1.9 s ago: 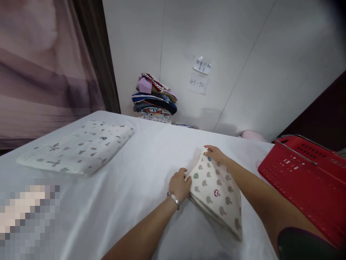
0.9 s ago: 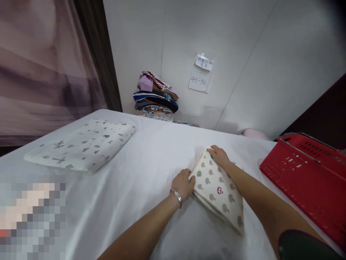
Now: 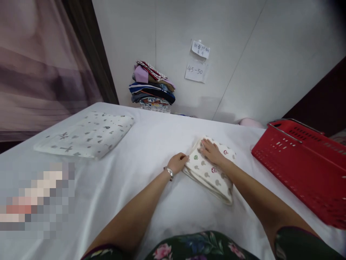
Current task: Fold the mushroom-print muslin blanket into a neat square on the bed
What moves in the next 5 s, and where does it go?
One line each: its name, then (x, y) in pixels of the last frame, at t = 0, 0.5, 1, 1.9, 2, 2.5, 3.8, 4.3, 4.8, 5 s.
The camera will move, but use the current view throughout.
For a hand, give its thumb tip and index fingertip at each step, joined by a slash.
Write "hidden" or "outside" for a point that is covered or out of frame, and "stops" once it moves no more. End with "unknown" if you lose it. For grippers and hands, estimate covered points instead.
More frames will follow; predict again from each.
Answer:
mushroom-print muslin blanket: (212, 168) (212, 164) (212, 163) (213, 164) (214, 163) (209, 166) (172, 162) stops
left hand: (187, 157)/(187, 160) (186, 166)/(183, 165) (188, 171)/(184, 170) (200, 170)/(199, 160) (197, 169)/(197, 160) (194, 158)/(187, 156) (190, 168)/(189, 156) (192, 161)/(189, 152) (199, 158)/(194, 145) (200, 158)/(195, 146)
right hand: (201, 150)/(201, 142) (204, 183)/(200, 168) (207, 174)/(201, 167) (203, 192)/(199, 175) (213, 185)/(208, 174) (229, 149)/(231, 147) (204, 164)/(203, 158) (199, 153)/(199, 153) (197, 150)/(196, 151) (199, 148)/(195, 148)

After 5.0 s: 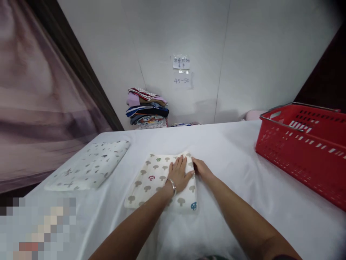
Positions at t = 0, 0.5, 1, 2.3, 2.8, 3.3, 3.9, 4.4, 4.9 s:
mushroom-print muslin blanket: (163, 181) (175, 182) (193, 176) (190, 176) (191, 175) (192, 174) (188, 173) stops
left hand: (193, 171)/(187, 158) (153, 172)/(151, 168) (161, 188)/(159, 194) (166, 160)/(165, 166) (171, 149)/(166, 154) (167, 149)/(167, 153) (168, 148)/(165, 149) (176, 159)/(174, 152) (164, 175)/(160, 171)
right hand: (190, 160)/(189, 160) (191, 161)/(194, 155) (209, 157)/(214, 152) (205, 170)/(214, 159) (207, 158)/(214, 152) (205, 149)/(207, 153) (201, 151)/(204, 144) (195, 163)/(196, 154) (211, 175)/(219, 166)

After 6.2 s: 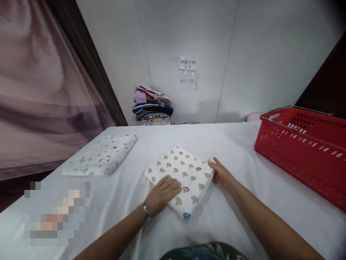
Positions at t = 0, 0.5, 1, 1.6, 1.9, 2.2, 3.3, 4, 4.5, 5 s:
mushroom-print muslin blanket: (180, 179) (172, 180) (171, 181) (160, 163) stops
left hand: (171, 192)/(182, 188) (160, 186)/(164, 177) (154, 172)/(146, 171) (151, 148)/(148, 143) (173, 166)/(170, 165) (172, 167)/(171, 169) (171, 165)/(170, 169) stops
right hand: (208, 162)/(214, 158) (198, 184)/(202, 172) (196, 180)/(198, 168) (174, 177)/(181, 165) (177, 179)/(179, 171) (181, 170)/(181, 170) (176, 166)/(175, 167) (178, 166)/(174, 166) (176, 167)/(177, 168) (178, 165)/(175, 165)

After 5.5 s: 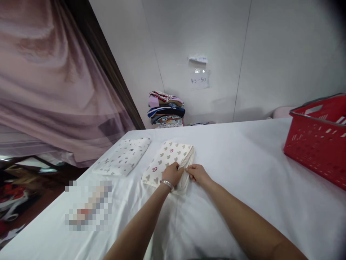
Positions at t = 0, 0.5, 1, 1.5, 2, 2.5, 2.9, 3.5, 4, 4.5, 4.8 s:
left hand: (182, 167)/(179, 171) (184, 169)/(180, 168) (179, 169)/(178, 167) (184, 169)/(180, 167) (178, 168)/(177, 167) (178, 169)/(177, 168) (181, 169)/(178, 169) (191, 170)/(182, 165) (181, 166)/(179, 166) (183, 167)/(181, 166) (182, 168)/(183, 168)
right hand: (186, 169)/(187, 171) (186, 167)/(185, 168) (187, 168)/(190, 170) (187, 166)/(187, 168) (191, 156)/(191, 157) (193, 149)/(192, 150) (194, 149)/(192, 150) (189, 160)/(191, 162) (192, 164)/(194, 166) (187, 166)/(190, 167) (189, 166)/(190, 167)

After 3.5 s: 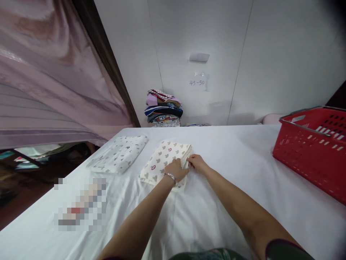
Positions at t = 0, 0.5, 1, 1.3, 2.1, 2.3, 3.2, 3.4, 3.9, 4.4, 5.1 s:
left hand: (189, 169)/(180, 164) (179, 165)/(177, 165) (181, 166)/(179, 165) (180, 167)/(181, 167) (180, 181)/(186, 167) (180, 182)/(186, 167) (178, 190)/(183, 175) (180, 191)/(184, 175) (156, 190)/(153, 174) (140, 180)/(142, 174) (141, 172)/(143, 165)
right hand: (187, 160)/(189, 162) (190, 163)/(191, 166) (185, 165)/(188, 166) (187, 166)/(188, 166) (187, 148)/(192, 146) (186, 148)/(190, 144) (188, 151)/(189, 147) (189, 152)/(189, 149) (169, 191)/(164, 176) (177, 189)/(168, 184) (174, 195)/(168, 187)

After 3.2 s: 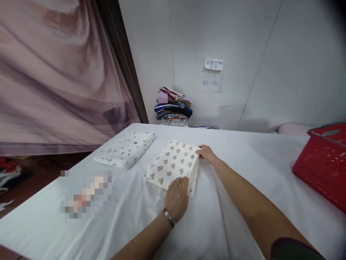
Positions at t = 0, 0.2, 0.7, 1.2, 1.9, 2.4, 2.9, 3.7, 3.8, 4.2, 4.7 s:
left hand: (182, 194)/(189, 179) (185, 196)/(191, 180) (160, 191)/(158, 174) (144, 177)/(146, 171) (146, 169)/(149, 162) (162, 172)/(163, 163) (162, 172)/(162, 164) (153, 150)/(152, 145) (158, 151)/(158, 147) (192, 177)/(191, 169) (189, 176)/(190, 168)
right hand: (196, 153)/(197, 149) (197, 154)/(196, 151) (174, 194)/(170, 178) (182, 194)/(173, 186) (178, 199)/(172, 189) (179, 157)/(185, 148) (200, 150)/(199, 149) (193, 165)/(194, 162) (197, 167)/(198, 164) (197, 176)/(196, 175) (197, 172)/(198, 173)

